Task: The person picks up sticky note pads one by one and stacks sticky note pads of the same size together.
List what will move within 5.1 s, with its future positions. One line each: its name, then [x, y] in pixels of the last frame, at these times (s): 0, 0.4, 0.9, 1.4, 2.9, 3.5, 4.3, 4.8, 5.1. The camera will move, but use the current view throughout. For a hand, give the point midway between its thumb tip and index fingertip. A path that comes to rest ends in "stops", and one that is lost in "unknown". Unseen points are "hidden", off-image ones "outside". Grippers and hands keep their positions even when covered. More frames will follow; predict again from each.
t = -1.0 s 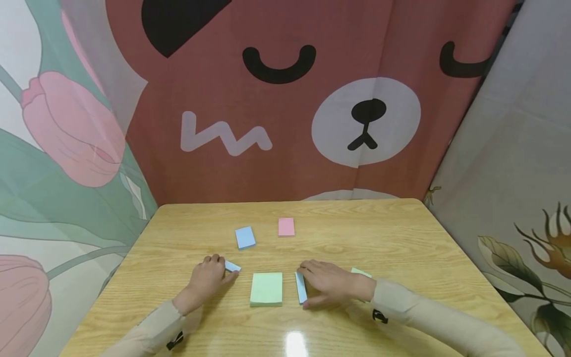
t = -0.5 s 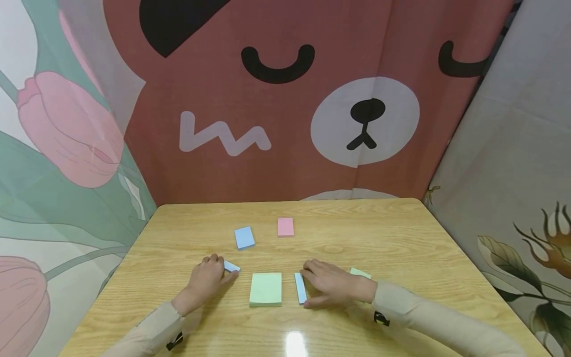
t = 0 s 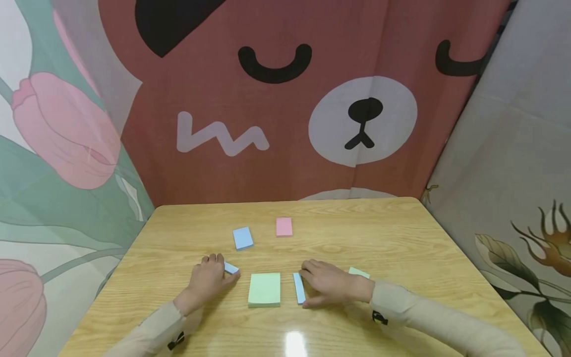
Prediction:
narrow blue sticky note pad: [228, 267] [228, 267] [230, 268] [230, 269] [228, 265] [233, 260] [244, 255] [257, 255] [265, 260]
left hand: [231, 267] [232, 270] [232, 271] [235, 269] [232, 268] [239, 263] [250, 257] [265, 258] [273, 264]

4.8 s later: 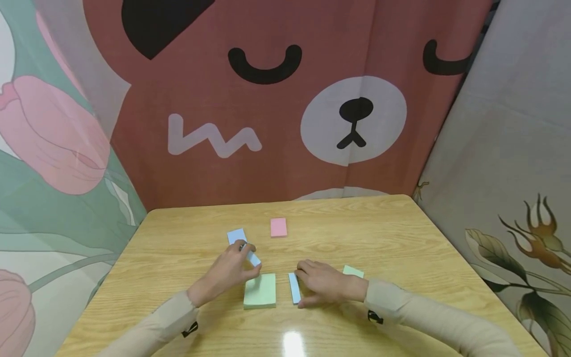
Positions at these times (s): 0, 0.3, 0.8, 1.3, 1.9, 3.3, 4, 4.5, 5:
narrow blue sticky note pad: [251, 256] [259, 261] [269, 265] [278, 270] [288, 278] [294, 285] [294, 289] stops
left hand: [260, 259] [268, 265] [278, 269] [286, 275] [296, 283] [299, 294] stops

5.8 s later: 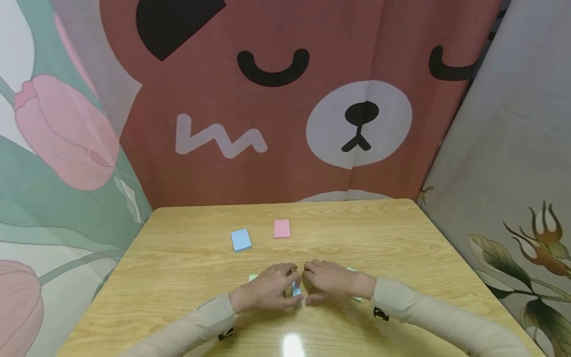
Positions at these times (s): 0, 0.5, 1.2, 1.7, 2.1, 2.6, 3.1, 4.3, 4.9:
left hand: [302, 293] [298, 279] [286, 270] [280, 266] [277, 262] [270, 257] [262, 254] [248, 249] [245, 246]
right hand: [307, 290] [312, 287] [319, 283] [323, 283] [327, 283] [331, 284] [335, 286] [345, 295] [349, 296]

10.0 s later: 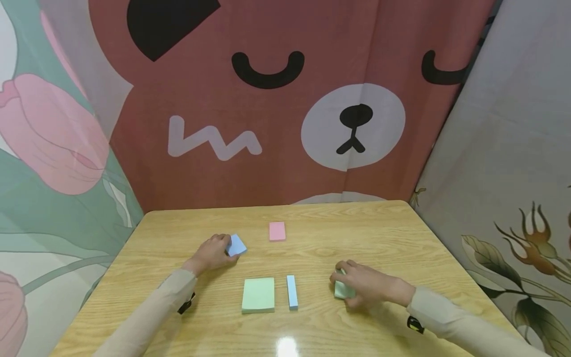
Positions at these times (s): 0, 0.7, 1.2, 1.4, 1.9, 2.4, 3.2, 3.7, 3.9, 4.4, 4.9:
small green rectangular sticky note pad: [344, 286] [331, 288] [323, 290] [321, 290] stops
right hand: [341, 291] [328, 297] [320, 301] [318, 302] [315, 298] [316, 295] [326, 292] stops

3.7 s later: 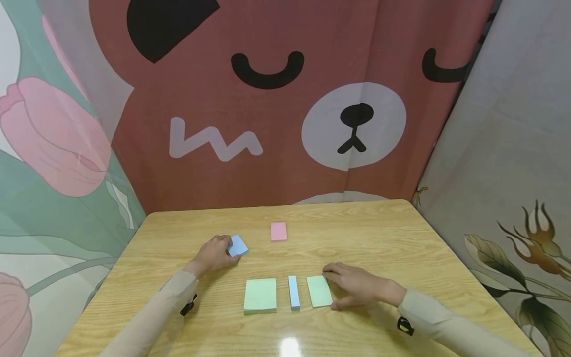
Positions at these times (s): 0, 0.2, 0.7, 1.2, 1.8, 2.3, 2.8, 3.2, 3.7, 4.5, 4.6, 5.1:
wide blue rectangular sticky note pad: [236, 246] [236, 246] [237, 247] [237, 246] [237, 247] [239, 245] [248, 246] [257, 248] [265, 251] [278, 255] [280, 256] [289, 258]
left hand: [238, 252] [238, 252] [238, 251] [239, 250] [239, 249] [242, 246] [251, 248] [259, 250] [267, 253] [280, 258] [281, 258] [290, 263]

